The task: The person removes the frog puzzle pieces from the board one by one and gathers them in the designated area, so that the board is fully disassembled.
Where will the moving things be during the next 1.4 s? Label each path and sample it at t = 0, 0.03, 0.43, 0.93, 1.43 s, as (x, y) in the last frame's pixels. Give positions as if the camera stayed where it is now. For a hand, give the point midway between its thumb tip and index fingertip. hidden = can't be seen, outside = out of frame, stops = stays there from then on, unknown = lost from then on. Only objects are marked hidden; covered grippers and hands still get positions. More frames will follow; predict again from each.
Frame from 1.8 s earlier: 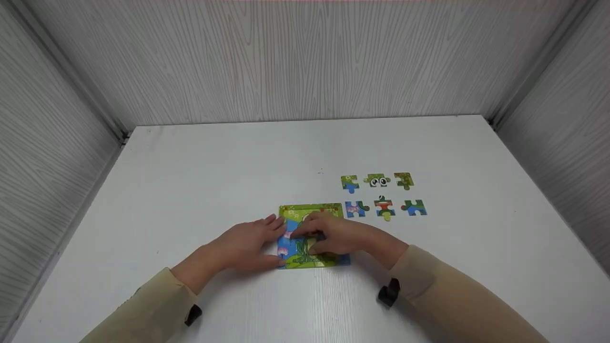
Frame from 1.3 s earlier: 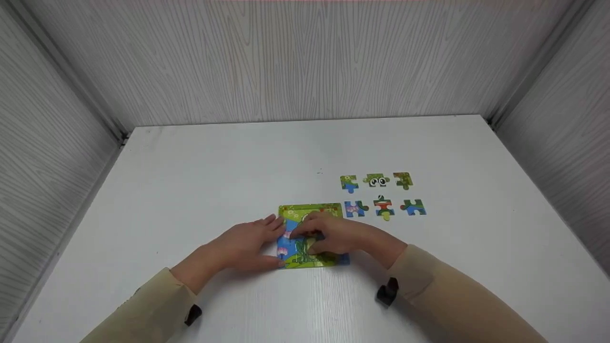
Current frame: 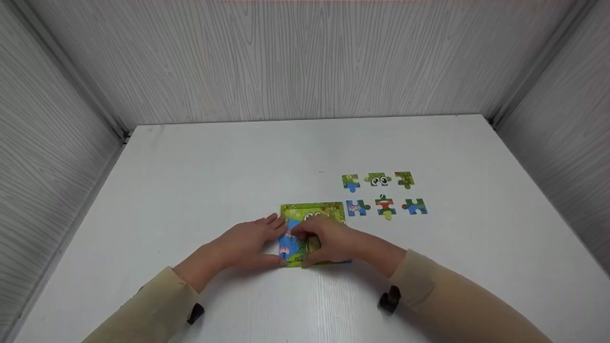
right hand: (292, 245) (292, 245) (292, 245) (292, 241) (302, 234)

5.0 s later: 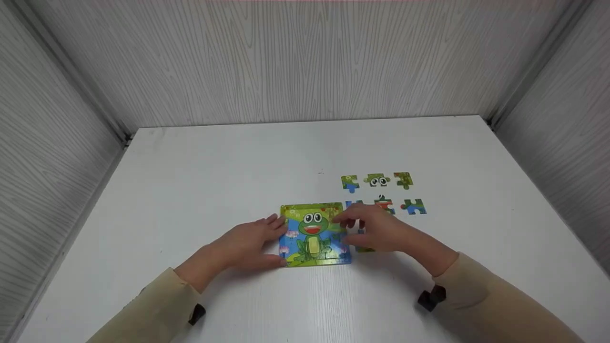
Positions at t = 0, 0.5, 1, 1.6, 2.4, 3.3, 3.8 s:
right hand: (333, 226) (312, 240) (314, 243) (315, 246) (316, 244) (313, 248) (310, 242)

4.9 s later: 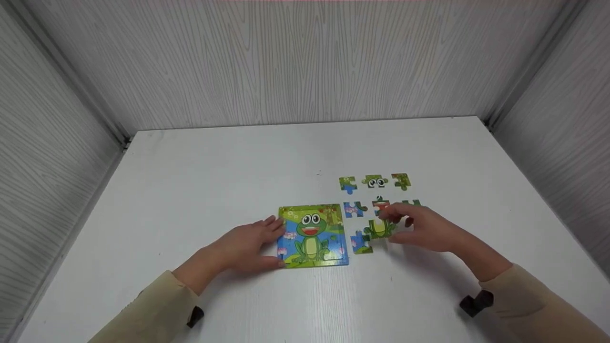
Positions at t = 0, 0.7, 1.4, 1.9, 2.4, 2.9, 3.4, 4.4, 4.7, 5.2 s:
puzzle piece with frog belly: (379, 229) (393, 237) (393, 240) (393, 240) (391, 239) (395, 235) stops
right hand: (379, 225) (392, 233) (392, 235) (393, 235) (392, 235) (379, 223) (337, 231) (326, 244) stops

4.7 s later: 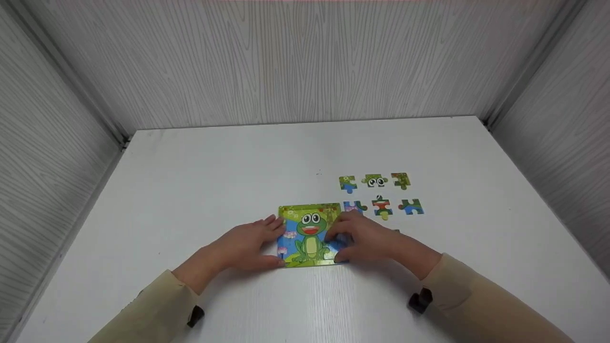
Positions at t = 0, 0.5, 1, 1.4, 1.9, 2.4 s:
right hand: (326, 246) (326, 247) (327, 250) (326, 248) (327, 237) (333, 233)

